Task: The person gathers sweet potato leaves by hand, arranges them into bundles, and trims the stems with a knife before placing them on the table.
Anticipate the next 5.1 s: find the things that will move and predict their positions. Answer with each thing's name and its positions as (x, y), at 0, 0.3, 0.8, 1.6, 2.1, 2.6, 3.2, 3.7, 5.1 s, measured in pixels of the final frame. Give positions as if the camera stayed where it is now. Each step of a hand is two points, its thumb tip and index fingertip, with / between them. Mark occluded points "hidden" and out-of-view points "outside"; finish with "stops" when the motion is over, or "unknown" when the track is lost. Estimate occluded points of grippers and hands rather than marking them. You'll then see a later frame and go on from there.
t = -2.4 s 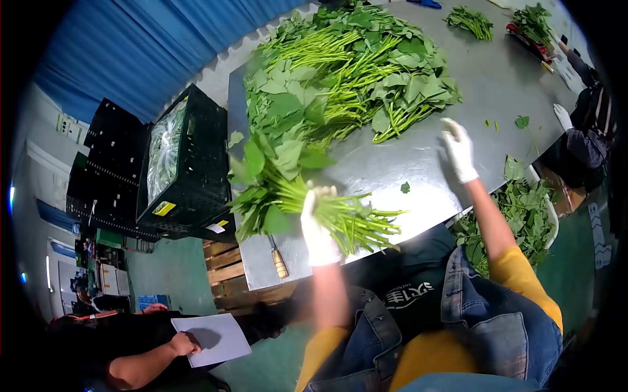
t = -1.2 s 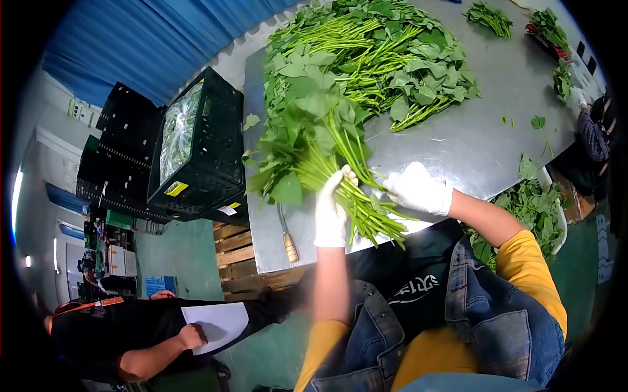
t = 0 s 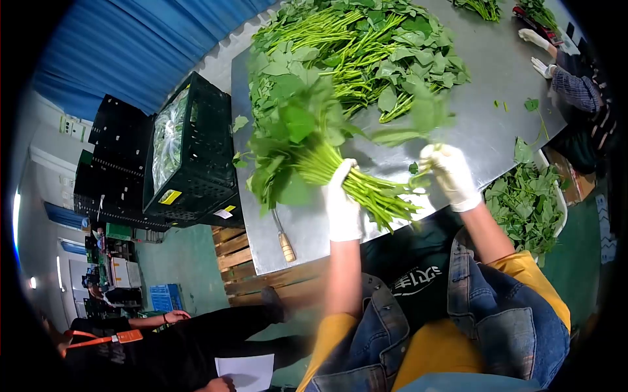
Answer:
thick bundle of sweet potato leaves: (322, 165) (302, 165) (310, 161) (297, 167) (259, 211) (221, 292) (292, 284) (456, 222) (434, 149)
curved knife with wooden handle: (284, 238) (284, 238) (284, 238) (284, 238) (284, 238) (284, 238) (342, 187) (504, 210) hidden
leafy sweet potato sprig: (420, 122) (551, 168) hidden hidden hidden hidden hidden hidden hidden
left hand: (347, 166)/(344, 161) (325, 166)/(323, 161) (344, 165)/(338, 159) (343, 214)/(333, 197) (312, 223)/(312, 201) (230, 283)/(224, 281) (288, 262)/(294, 255) (478, 204)/(474, 207) (460, 137)/(464, 123)
right hand: (434, 153)/(427, 147) (546, 151)/(518, 132) (358, 218)/(345, 189) (350, 194)/(352, 178) (329, 241)/(329, 226) (286, 234)/(283, 210) (350, 204)/(338, 199) (504, 214)/(512, 212) (456, 180)/(456, 163)

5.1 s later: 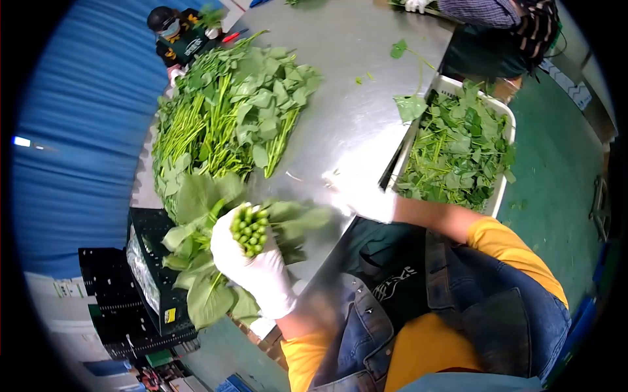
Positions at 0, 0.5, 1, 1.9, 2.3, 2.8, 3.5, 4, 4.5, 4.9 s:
thick bundle of sweet potato leaves: (234, 245) (232, 244) (240, 209) (329, 11) (346, 20) stops
loose bundle of sweet potato leaves: hidden hidden hidden hidden hidden hidden (282, 138) (282, 138) (283, 153) (255, 185)
left hand: (257, 212)/(244, 207) (266, 219)/(259, 212) (307, 197)/(303, 191) (382, 210)/(372, 178) (374, 202)/(371, 175) (380, 201)/(364, 177) (298, 240)/(293, 231) (297, 257)/(289, 247) (316, 266)/(309, 261) (277, 248)/(275, 240)
right hand: (338, 198)/(329, 184) (324, 191)/(312, 168) (407, 194)/(399, 169) (334, 34)/(336, 27) (352, 39)/(363, 12) (452, 128)/(461, 114) (286, 165)/(286, 155) (284, 154)/(285, 158) (274, 190)/(277, 189) (287, 227)/(288, 229)

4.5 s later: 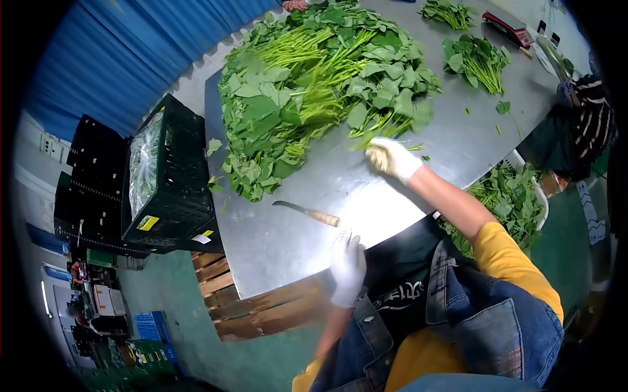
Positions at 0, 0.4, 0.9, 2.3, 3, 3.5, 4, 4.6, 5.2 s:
loose bundle of sweet potato leaves: (391, 125) (361, 135) (285, 172) (330, 165) (306, 174) (318, 162) (305, 166) (322, 158) (247, 186)
long sweet potato stalk: hidden hidden hidden hidden (405, 128) (416, 144) (361, 132) hidden hidden
left hand: (359, 248)/(356, 239) (364, 205)/(364, 196) (342, 182)/(344, 174) (361, 199)/(363, 190) (345, 209)/(350, 198) (348, 199)/(346, 193) (350, 197)/(346, 189) (357, 186)/(354, 180) (288, 190)/(280, 184)
right hand: (367, 152)/(368, 153) (375, 192)/(370, 194) (377, 184)/(376, 162) (401, 168)/(389, 162) (395, 154)/(393, 150) (425, 160)/(418, 156) (376, 195)/(377, 194) (365, 205)/(359, 207) (510, 160)/(478, 143)

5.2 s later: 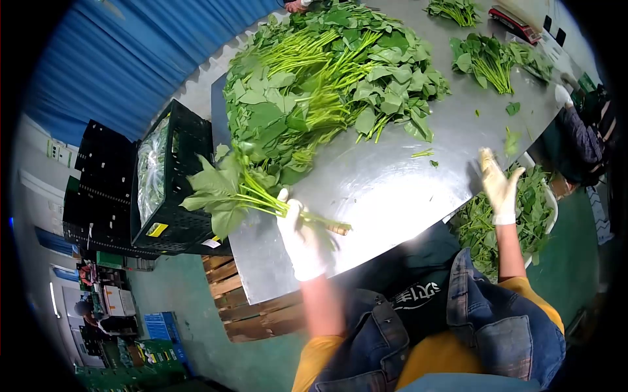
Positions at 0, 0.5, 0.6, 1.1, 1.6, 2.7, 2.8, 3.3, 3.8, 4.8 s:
loose bundle of sweet potato leaves: (253, 198) (227, 262) (236, 271) (285, 212) (265, 243) (295, 214) (302, 211) (281, 229) (241, 267) (285, 200)
large handful of sweet potato stems: hidden hidden hidden (281, 124) (319, 165) (381, 138) stops
small bunch of sweet potato stalks: hidden hidden hidden hidden hidden (344, 169) (344, 170) (308, 140) (330, 129) hidden
left hand: (294, 203)/(286, 195) (277, 235)/(270, 224) (276, 238)/(275, 228) (328, 222)/(331, 214) (302, 243)/(304, 231) (311, 230)/(307, 231) (316, 229)/(310, 230) (292, 250)/(290, 248) (268, 250)/(283, 245) (339, 199)/(336, 190)
right hand: (521, 166)/(488, 148) (326, 143)/(316, 102) (320, 134)/(302, 96) (308, 109)/(297, 103) (385, 162)/(376, 137) (387, 175)/(382, 164) (377, 169)/(371, 160) (366, 143)/(362, 138) (362, 174)/(357, 178) (360, 209)/(357, 197)

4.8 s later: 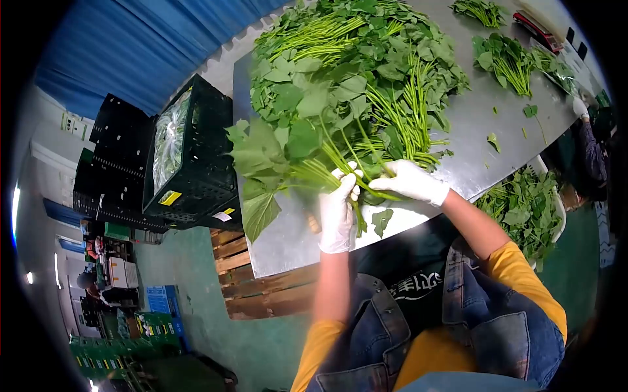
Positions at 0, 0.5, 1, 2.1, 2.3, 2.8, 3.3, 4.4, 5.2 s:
loose bundle of sweet potato leaves: (302, 171) (308, 181) (297, 178) (314, 159) (323, 156) (288, 174) (311, 164) (277, 181) (284, 188)
left hand: (356, 175)/(353, 166) (359, 181)/(359, 173) (327, 176)/(328, 166) (364, 162)/(359, 156) (366, 163)/(359, 157) (323, 161)/(325, 159) (359, 163)/(354, 156) (306, 172)/(308, 164) (328, 178)/(327, 171)
right hand: (375, 186)/(373, 176) (437, 177)/(430, 185) (470, 170)/(453, 167) (389, 180)/(394, 158) (371, 179)/(369, 178) (456, 171)/(455, 167) (426, 207)/(414, 186) (540, 188)/(504, 172) (412, 141)/(415, 133)

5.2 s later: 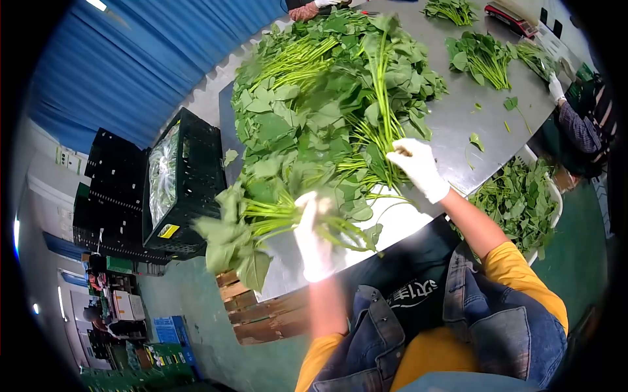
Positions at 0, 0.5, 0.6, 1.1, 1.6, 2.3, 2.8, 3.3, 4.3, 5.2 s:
loose bundle of sweet potato leaves: (273, 216) (292, 194) (297, 189) (269, 210) (281, 213) (303, 192) (304, 196) (299, 196) (296, 205) (315, 185)
small bunch of sweet potato stalks: hidden hidden hidden hidden hidden hidden hidden hidden (367, 71) (333, 146)
left hand: (312, 203)/(311, 196) (339, 186)/(334, 180) (348, 189)/(346, 184) (292, 196)/(299, 192) (322, 205)/(324, 200) (346, 185)/(344, 178) (350, 189)/(348, 183) (347, 189)/(339, 183) (335, 193)/(331, 187) (368, 185)/(360, 169)
right hand: (391, 156)/(393, 148) (370, 208)/(364, 202) (358, 212)/(352, 210) (523, 164)/(496, 146) (401, 136)/(404, 132) (383, 207)/(383, 194) (384, 194)/(387, 175) (421, 185)/(415, 185) (394, 129)/(401, 116) (393, 190)/(388, 189)

